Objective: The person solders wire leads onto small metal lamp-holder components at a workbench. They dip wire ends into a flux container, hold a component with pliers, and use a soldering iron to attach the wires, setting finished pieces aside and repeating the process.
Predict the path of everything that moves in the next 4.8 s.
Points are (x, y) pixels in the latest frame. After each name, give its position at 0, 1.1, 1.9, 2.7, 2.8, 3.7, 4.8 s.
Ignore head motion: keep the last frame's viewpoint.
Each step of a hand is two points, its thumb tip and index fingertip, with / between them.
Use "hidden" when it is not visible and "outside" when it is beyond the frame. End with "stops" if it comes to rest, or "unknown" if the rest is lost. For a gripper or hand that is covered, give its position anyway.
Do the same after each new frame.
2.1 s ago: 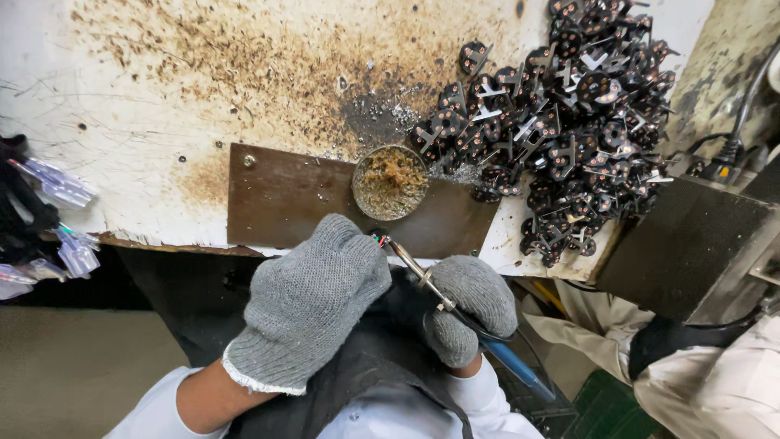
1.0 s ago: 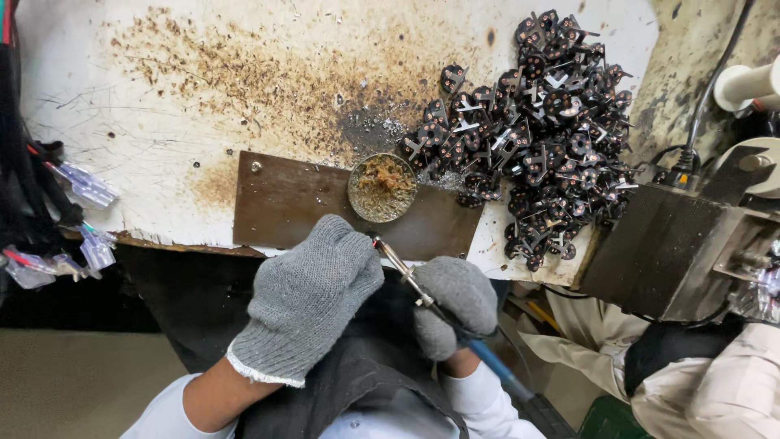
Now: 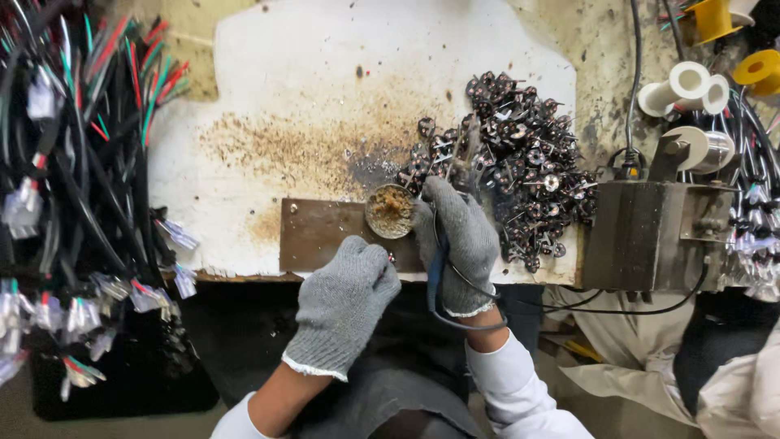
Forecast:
blue-handled soldering iron: (442, 226) (443, 261) (451, 281) (458, 267) (450, 296) (445, 272) (435, 290)
black cable with colored wire leads: (390, 260) (381, 267) (358, 270) (356, 277) stops
round black lamp-holder component: (391, 256) (383, 262) (362, 262) (359, 268) (361, 267) (358, 258) (356, 264)
left hand: (394, 271)/(378, 273) (384, 276)/(369, 276) (368, 280)/(352, 281) (367, 282)/(349, 287) (367, 282)/(349, 287) (364, 271)/(345, 277) (363, 280)/(344, 283)
right hand: (425, 208)/(440, 185) (420, 249)/(429, 229) (409, 264)/(432, 246) (435, 254)/(440, 242) (433, 263)/(436, 248) (435, 271)/(429, 243) (427, 288)/(419, 271)

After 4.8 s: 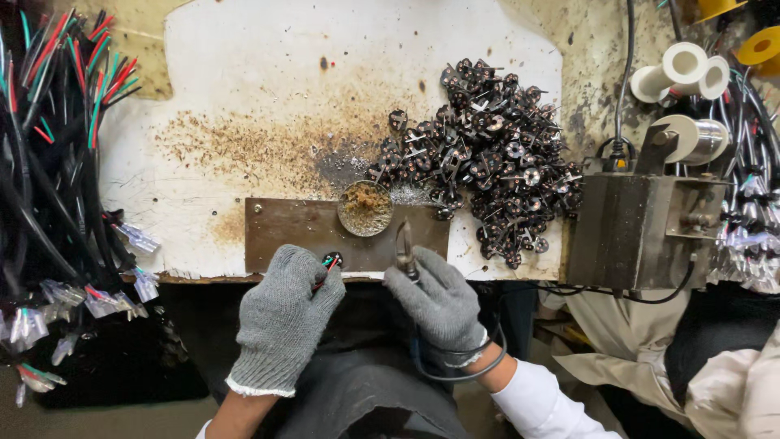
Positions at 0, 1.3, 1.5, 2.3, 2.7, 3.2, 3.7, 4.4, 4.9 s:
blue-handled soldering iron: (413, 287) (502, 300) (451, 281) (433, 301) (436, 305) (442, 311) (435, 292) (416, 286) (418, 275)
black cable with colored wire leads: (325, 272) (330, 273) (328, 274) (361, 279) (371, 284) (364, 279) (321, 293) (287, 351) outside
round black lamp-holder component: (331, 261) (338, 262) (337, 261) (372, 276) (379, 282) (355, 271) (332, 260) (305, 333) outside
round black lamp-holder component: hidden (446, 252) (435, 263) (393, 304) (388, 323) (388, 303) (412, 246) (385, 258) (372, 250)
left hand: (340, 277)/(319, 281) (344, 280)/(325, 284) (342, 277)/(327, 273) (374, 310)/(366, 286) (381, 321)/(373, 294) (368, 319)/(369, 293) (341, 297)/(317, 266) (289, 339)/(286, 344) outside
right hand: (406, 284)/(396, 267) (480, 267)/(485, 256) (433, 264)/(441, 251) (393, 315)/(414, 284) (391, 327)/(425, 302) (393, 313)/(413, 298) (416, 260)/(415, 250) (383, 264)/(394, 244) (383, 251)/(400, 231)

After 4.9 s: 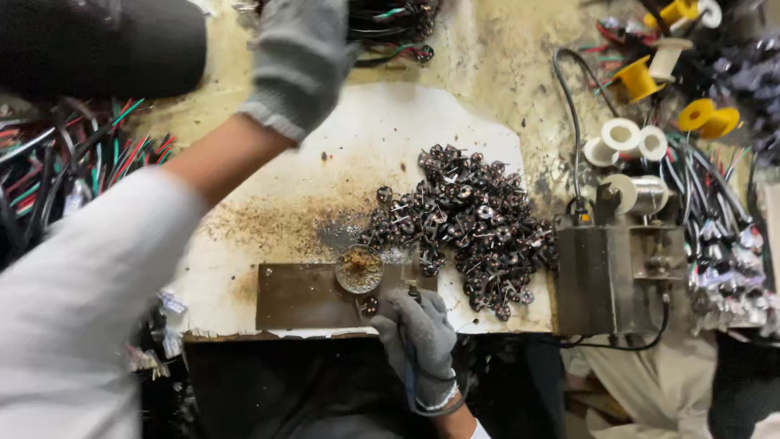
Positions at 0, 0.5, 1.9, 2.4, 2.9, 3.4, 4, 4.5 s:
blue-handled soldering iron: (411, 329) (462, 346) (432, 353) (430, 346) (433, 345) (440, 347) (412, 336) (457, 381)
black cable with colored wire leads: hidden hidden (381, 365) (374, 363) (365, 369) (365, 389) (337, 303) (337, 363)
left hand: (334, 89)/(306, 73) (161, 273)/(132, 265) (373, 377)/(376, 378) (364, 371)/(365, 359) (369, 388)/(354, 374) (373, 380)/(372, 389) (355, 286)/(349, 291) (356, 350)/(350, 340)
right hand: (379, 309)/(391, 289) (444, 327)/(449, 312) (399, 371)/(420, 317) (385, 365)/(411, 316) (388, 367)/(417, 318) (397, 392)/(431, 337) (387, 328)/(390, 312) (426, 374)/(425, 359)

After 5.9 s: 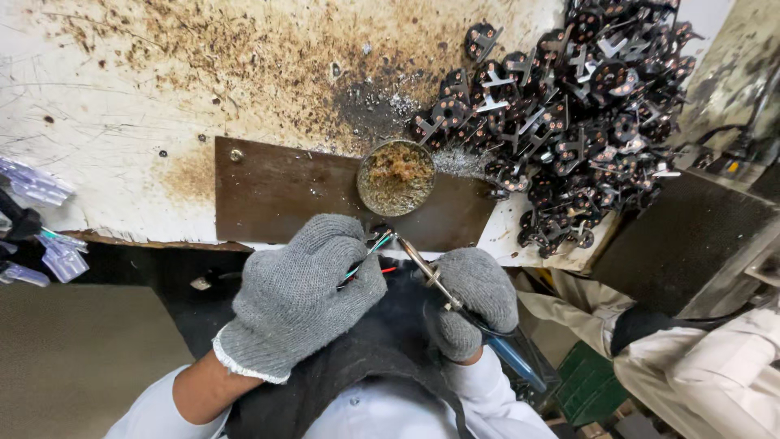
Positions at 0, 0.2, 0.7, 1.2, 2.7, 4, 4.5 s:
blue-handled soldering iron: (469, 317) (464, 312) (474, 308) (509, 271) (604, 345) (493, 300) (486, 292)
black cable with colored wire leads: (347, 278) (349, 275) (351, 271) (351, 271) (346, 264) (376, 256) (360, 269)
round black lamp-holder component: (381, 235) (381, 235) (381, 235) (382, 234) (382, 240) (401, 237) (390, 257)
left hand: (373, 261)/(361, 248) (374, 264)/(358, 254) (375, 256)/(362, 248) (376, 260)/(363, 242) (376, 250)/(361, 240) (391, 262)/(376, 254) (386, 294)/(377, 257)
right hand: (433, 287)/(436, 272) (428, 297)/(435, 279) (437, 302)/(437, 272) (488, 264)/(487, 240) (492, 245)/(495, 236) (471, 275)/(493, 228) (437, 275)/(430, 257)

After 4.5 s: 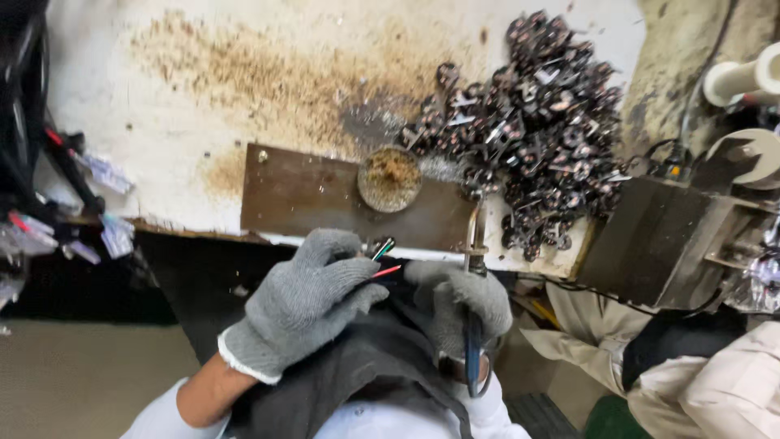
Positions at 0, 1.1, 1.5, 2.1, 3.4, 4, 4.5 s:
blue-handled soldering iron: (474, 293) (476, 281) (460, 270) (487, 267) (405, 283) (415, 285) (471, 311)
black cable with colored wire leads: (361, 271) (376, 234) (393, 262) (372, 242) (350, 250) (343, 270) (356, 268)
round tin of flux: (389, 179) (389, 179) (389, 179) (389, 179) (381, 194) stops
left hand: (384, 294)/(375, 260) (386, 246)/(372, 235) (401, 287)/(395, 266) (381, 251)/(373, 239) (368, 243)/(349, 248) (366, 272)/(354, 259) (371, 273)/(363, 254)
right hand: (429, 278)/(423, 265) (429, 250)/(476, 241) (407, 271)/(434, 247) (440, 259)/(490, 244) (381, 262)/(393, 261) (379, 265)/(407, 270) (421, 280)/(430, 273)

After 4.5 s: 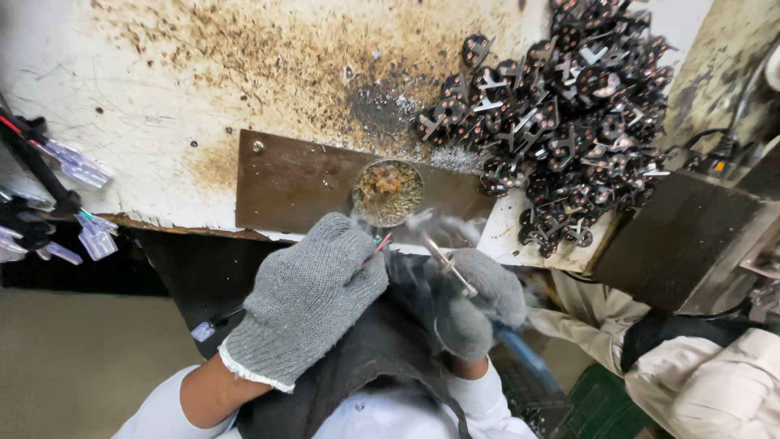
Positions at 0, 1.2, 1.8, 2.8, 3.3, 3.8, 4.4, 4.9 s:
blue-handled soldering iron: (481, 305) (456, 317) (465, 317) (470, 303) (538, 274) (505, 239) (503, 254) (474, 256)
black cable with colored wire leads: (363, 262) (375, 254) (379, 250) (376, 245) (370, 253) (329, 229) (316, 241) (323, 239)
round black lamp-holder component: (380, 241) (383, 239) (386, 242) (384, 236) (386, 232) (348, 196) (331, 209) (339, 206)
round black lamp-holder component: hidden hidden hidden hidden hidden (497, 187) (470, 207) (438, 215)
left hand: (379, 267)/(370, 247) (380, 272)/(374, 255) (383, 274)/(377, 255) (385, 256)/(373, 248) (379, 242)/(361, 248) (350, 214)/(331, 213) (335, 225)/(316, 229) (341, 222)/(324, 226)
right hand: (430, 270)/(440, 261) (425, 304)/(425, 284) (423, 312)/(423, 288) (429, 289)/(432, 264) (521, 265)/(520, 236) (491, 204)/(528, 193) (480, 210)/(518, 197) (441, 225)/(462, 210)

